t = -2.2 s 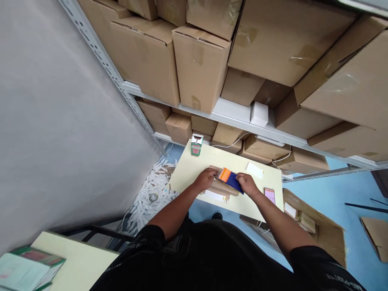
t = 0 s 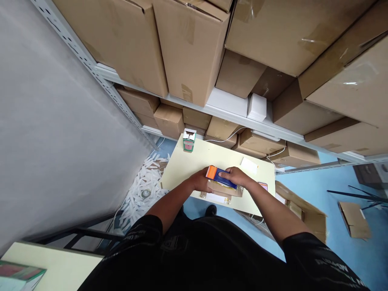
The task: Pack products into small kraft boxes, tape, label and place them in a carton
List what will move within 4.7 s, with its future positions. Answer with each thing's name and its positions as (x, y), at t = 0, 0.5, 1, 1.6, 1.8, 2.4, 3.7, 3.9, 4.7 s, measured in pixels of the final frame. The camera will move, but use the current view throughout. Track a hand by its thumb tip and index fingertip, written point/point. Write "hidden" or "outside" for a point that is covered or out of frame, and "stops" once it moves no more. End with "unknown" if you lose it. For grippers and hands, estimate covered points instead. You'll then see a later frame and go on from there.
small kraft box: (223, 188) (224, 182) (228, 181) (228, 182) (228, 182) (227, 182) (221, 181) (225, 173) (220, 183)
orange and blue tape dispenser: (221, 177) (249, 185) (256, 189) (250, 210) (251, 201) (247, 186) (248, 190) stops
left hand: (212, 193)/(218, 171) (211, 191)/(217, 168) (211, 191)/(217, 167) (210, 191)/(217, 167) (213, 185)/(216, 167) (212, 179)/(210, 173) (207, 169)/(204, 170) (206, 174)/(201, 174) (203, 188)/(198, 177)
right hand: (220, 176)/(227, 179) (248, 182)/(255, 188) (253, 186)/(259, 190) (248, 197)/(252, 205) (256, 196)/(253, 204) (244, 188)/(243, 189) unknown

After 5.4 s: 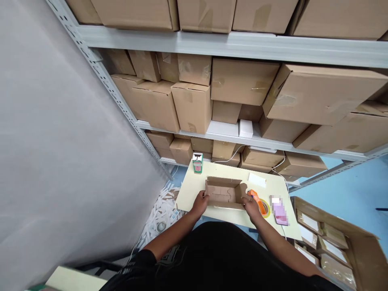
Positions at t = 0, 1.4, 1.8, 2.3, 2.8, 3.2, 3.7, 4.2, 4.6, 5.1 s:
small kraft box: (224, 193) outside hidden hidden hidden hidden hidden outside (170, 244) (205, 192)
handful of white paper scraps: hidden hidden hidden hidden outside outside outside outside (178, 232) (206, 195)
left hand: (209, 194)/(208, 192) outside unknown
right hand: (242, 197)/(241, 196) outside outside outside outside outside outside outside (201, 226)/(201, 220) (222, 197)/(223, 193)

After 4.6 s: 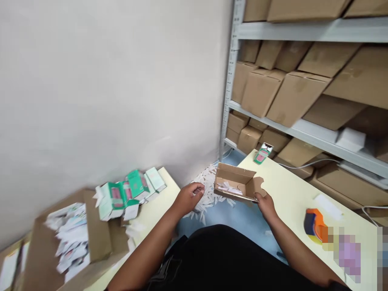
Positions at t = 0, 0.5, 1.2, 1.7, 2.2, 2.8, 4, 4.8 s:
small kraft box: (236, 184) (271, 171) (274, 163) (274, 163) (274, 163) (274, 163) (268, 168) (274, 169)
green product box: (263, 154) (263, 154) (262, 147) (270, 145) (267, 173) (267, 166) (267, 170) (270, 172)
handful of white paper scraps: (229, 188) (259, 179) (258, 176) (258, 176) hidden hidden hidden hidden
left hand: (203, 191)/(205, 189) (248, 158)/(246, 155) (272, 147)/(269, 141) (270, 132)/(269, 130) (261, 159)/(260, 155) (261, 154)/(260, 153) (258, 162)/(257, 161) (256, 167)/(255, 168)
right hand: (256, 192)/(255, 190) (280, 187)/(279, 186) (293, 187)/(291, 190) (303, 166)/(298, 168) (286, 172)/(284, 173) (296, 170)/(300, 175) (280, 182)/(282, 188) (286, 180)/(294, 185)

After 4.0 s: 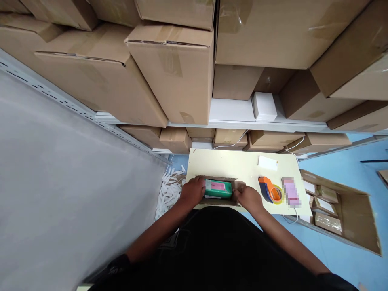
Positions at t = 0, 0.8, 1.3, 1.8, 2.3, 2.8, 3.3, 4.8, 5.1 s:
small kraft box: (218, 191) (223, 193) (190, 269) outside outside outside outside (230, 279) (254, 216)
green product box: (218, 188) (222, 193) (192, 259) outside outside outside outside (227, 275) (251, 213)
handful of white paper scraps: hidden hidden hidden hidden outside outside outside (224, 266) (251, 208)
left hand: (203, 187)/(203, 184) (205, 204)/(205, 198) outside outside outside outside outside outside/(197, 282) (228, 219)/(224, 210)
right hand: (235, 190)/(240, 193) (239, 186)/(247, 186) (207, 226)/(199, 211) outside outside outside outside (252, 251)/(248, 234) unknown

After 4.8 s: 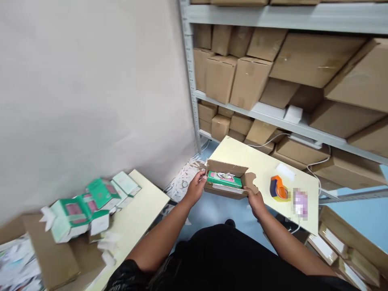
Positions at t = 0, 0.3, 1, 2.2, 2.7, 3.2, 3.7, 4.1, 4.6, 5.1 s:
small kraft box: (226, 179) (256, 164) (254, 159) (255, 161) (255, 160) (254, 159) (252, 160) (249, 165) (253, 164) (253, 161)
orange and blue tape dispenser: (279, 189) (279, 189) (279, 189) (276, 185) (279, 167) (258, 160) (255, 160) (253, 161) (253, 160) (268, 166)
green product box: (224, 180) (255, 164) (255, 157) hidden hidden hidden hidden hidden hidden hidden
handful of white paper scraps: (225, 175) (256, 162) (256, 155) hidden hidden hidden hidden hidden hidden hidden
left hand: (205, 175)/(207, 172) (238, 158)/(236, 158) (245, 152)/(244, 151) (242, 157)/(248, 155) (244, 156)/(248, 156) (251, 147)/(251, 153) (242, 148)/(243, 151) (237, 154)/(238, 157) (242, 168)/(247, 151) (243, 166)/(248, 151)

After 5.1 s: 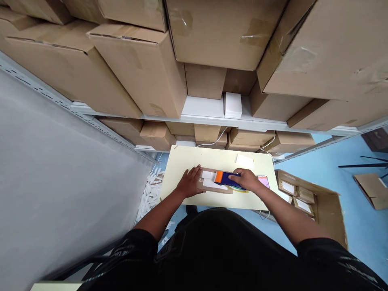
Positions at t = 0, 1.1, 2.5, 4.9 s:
small kraft box: (212, 182) (215, 181) (213, 173) (214, 177)
orange and blue tape dispenser: (229, 179) (250, 202) (242, 184) (229, 194)
left hand: (204, 191)/(203, 169) (203, 192)/(201, 168) (193, 178)/(193, 175) (211, 200)/(215, 177)
right hand: (229, 176)/(232, 178) (249, 189)/(253, 194) (238, 187)/(243, 189) (236, 188)/(227, 191)

